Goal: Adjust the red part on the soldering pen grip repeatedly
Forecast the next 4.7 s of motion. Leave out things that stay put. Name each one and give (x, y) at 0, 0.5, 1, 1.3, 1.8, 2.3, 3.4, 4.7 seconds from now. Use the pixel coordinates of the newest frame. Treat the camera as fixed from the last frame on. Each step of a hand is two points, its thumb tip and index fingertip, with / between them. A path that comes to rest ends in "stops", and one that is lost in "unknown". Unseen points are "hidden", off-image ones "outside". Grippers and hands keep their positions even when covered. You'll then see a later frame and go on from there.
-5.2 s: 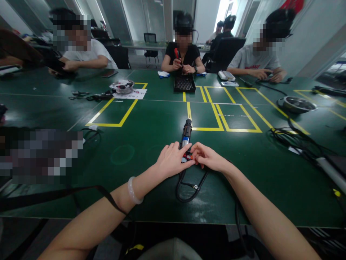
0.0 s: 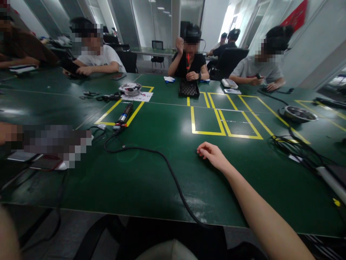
black corded soldering pen with blue label and red part: (123, 118) (139, 123) (150, 127) (173, 134) (186, 139) (186, 140) (187, 139) (184, 138)
right hand: (200, 151)/(198, 151) (200, 150)/(198, 150) (196, 149)/(194, 151) (195, 150)/(194, 150) (192, 154)/(191, 154) (195, 154)/(196, 153) (193, 157)/(192, 155) (196, 156)/(193, 153)

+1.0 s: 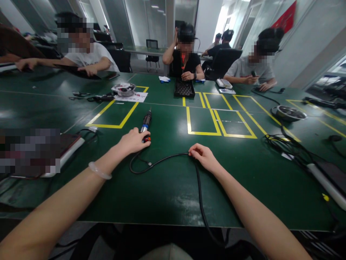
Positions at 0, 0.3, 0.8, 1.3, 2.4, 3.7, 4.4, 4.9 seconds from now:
black corded soldering pen with blue label and red part: (144, 129) (168, 136) (181, 140) (181, 141) (182, 141) (179, 140) (131, 121) (121, 118)
left hand: (151, 142)/(149, 134) (173, 151)/(172, 143) (190, 163)/(187, 147) (189, 164)/(187, 146) (189, 163)/(187, 146) (183, 157)/(183, 144) (137, 133)/(133, 123) (128, 128)/(123, 119)
right hand: (191, 151)/(190, 152) (191, 151)/(190, 151) (188, 156)/(187, 156) (191, 156)/(192, 154) (189, 158)/(188, 157) (192, 158)/(189, 155) (195, 152)/(193, 152) (194, 152)/(192, 153)

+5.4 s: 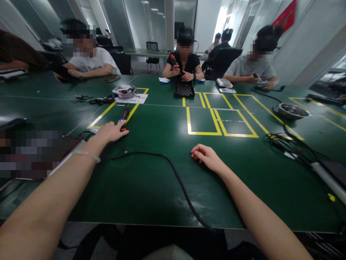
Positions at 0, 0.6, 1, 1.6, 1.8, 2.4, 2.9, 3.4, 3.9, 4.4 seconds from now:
black corded soldering pen with blue label and red part: (122, 121) (153, 131) (177, 142) (182, 144) (182, 145) (182, 146) (181, 147) stops
left hand: (130, 130)/(125, 121) (159, 142)/(158, 137) (181, 157)/(181, 151) (189, 165)/(186, 153) (187, 166)/(188, 150) (186, 168)/(187, 148) (188, 172)/(186, 149) (187, 172)/(184, 149) stops
right hand: (194, 153)/(192, 153) (197, 149)/(194, 150) (192, 154)/(190, 154) (184, 163)/(183, 160) (185, 162)/(184, 162) (187, 157)/(190, 161) (188, 155)/(194, 162) (188, 167)/(191, 163) stops

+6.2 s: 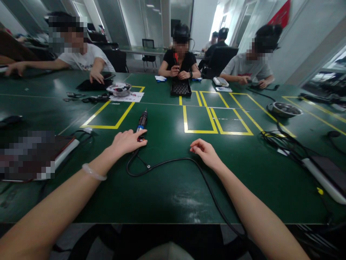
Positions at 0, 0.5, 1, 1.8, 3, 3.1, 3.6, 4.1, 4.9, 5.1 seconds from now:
black corded soldering pen with blue label and red part: (141, 129) (120, 120) (117, 119) (133, 126) (177, 145) stops
left hand: (148, 141)/(145, 130) (129, 129)/(123, 120) (129, 129)/(120, 120) (140, 136)/(138, 131) (184, 172)/(183, 151) stops
right hand: (194, 148)/(191, 147) (193, 147)/(191, 147) (192, 149)/(190, 149) (191, 149)/(189, 150) (181, 164)/(180, 163) (181, 164)/(181, 163) (183, 161)/(185, 162) (183, 159)/(186, 161) (184, 166)/(186, 165) (184, 166)/(184, 162)

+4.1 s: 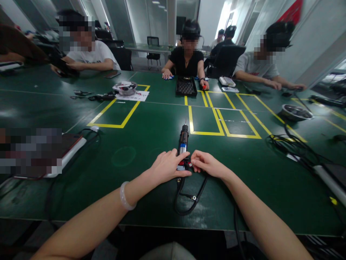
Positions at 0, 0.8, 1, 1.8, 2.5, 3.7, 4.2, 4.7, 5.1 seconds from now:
black corded soldering pen with blue label and red part: (183, 147) (183, 147) (183, 147) (183, 147) (183, 148) (147, 129) (118, 117) (115, 116) (114, 116)
right hand: (190, 161)/(193, 164) (191, 169)/(193, 168) (191, 169)/(191, 164) (190, 170)/(192, 166) (190, 170)/(191, 164) (197, 154)/(195, 153) (196, 155)/(194, 154) stops

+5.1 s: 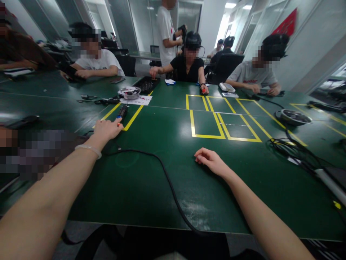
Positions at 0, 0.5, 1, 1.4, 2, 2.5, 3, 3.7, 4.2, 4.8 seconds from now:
black corded soldering pen with blue label and red part: (119, 119) (125, 122) (159, 140) (188, 153) (189, 153) (189, 154) (189, 154) (189, 154) (189, 154) (171, 146)
left hand: (123, 126)/(118, 119) (129, 130)/(123, 124) (162, 152)/(162, 141) (192, 171)/(190, 159) (196, 174)/(193, 155) (200, 181)/(193, 155) (200, 181)/(193, 155) (199, 181)/(193, 155) (197, 177)/(194, 155) (175, 163)/(175, 145)
right hand: (197, 157)/(195, 157) (197, 158)/(195, 158) (198, 156)/(195, 155) (192, 168)/(190, 165) (193, 175)/(192, 173) (196, 168)/(200, 172) (197, 179)/(198, 173) (198, 178)/(197, 179) (197, 177)/(193, 176) (200, 157)/(197, 155)

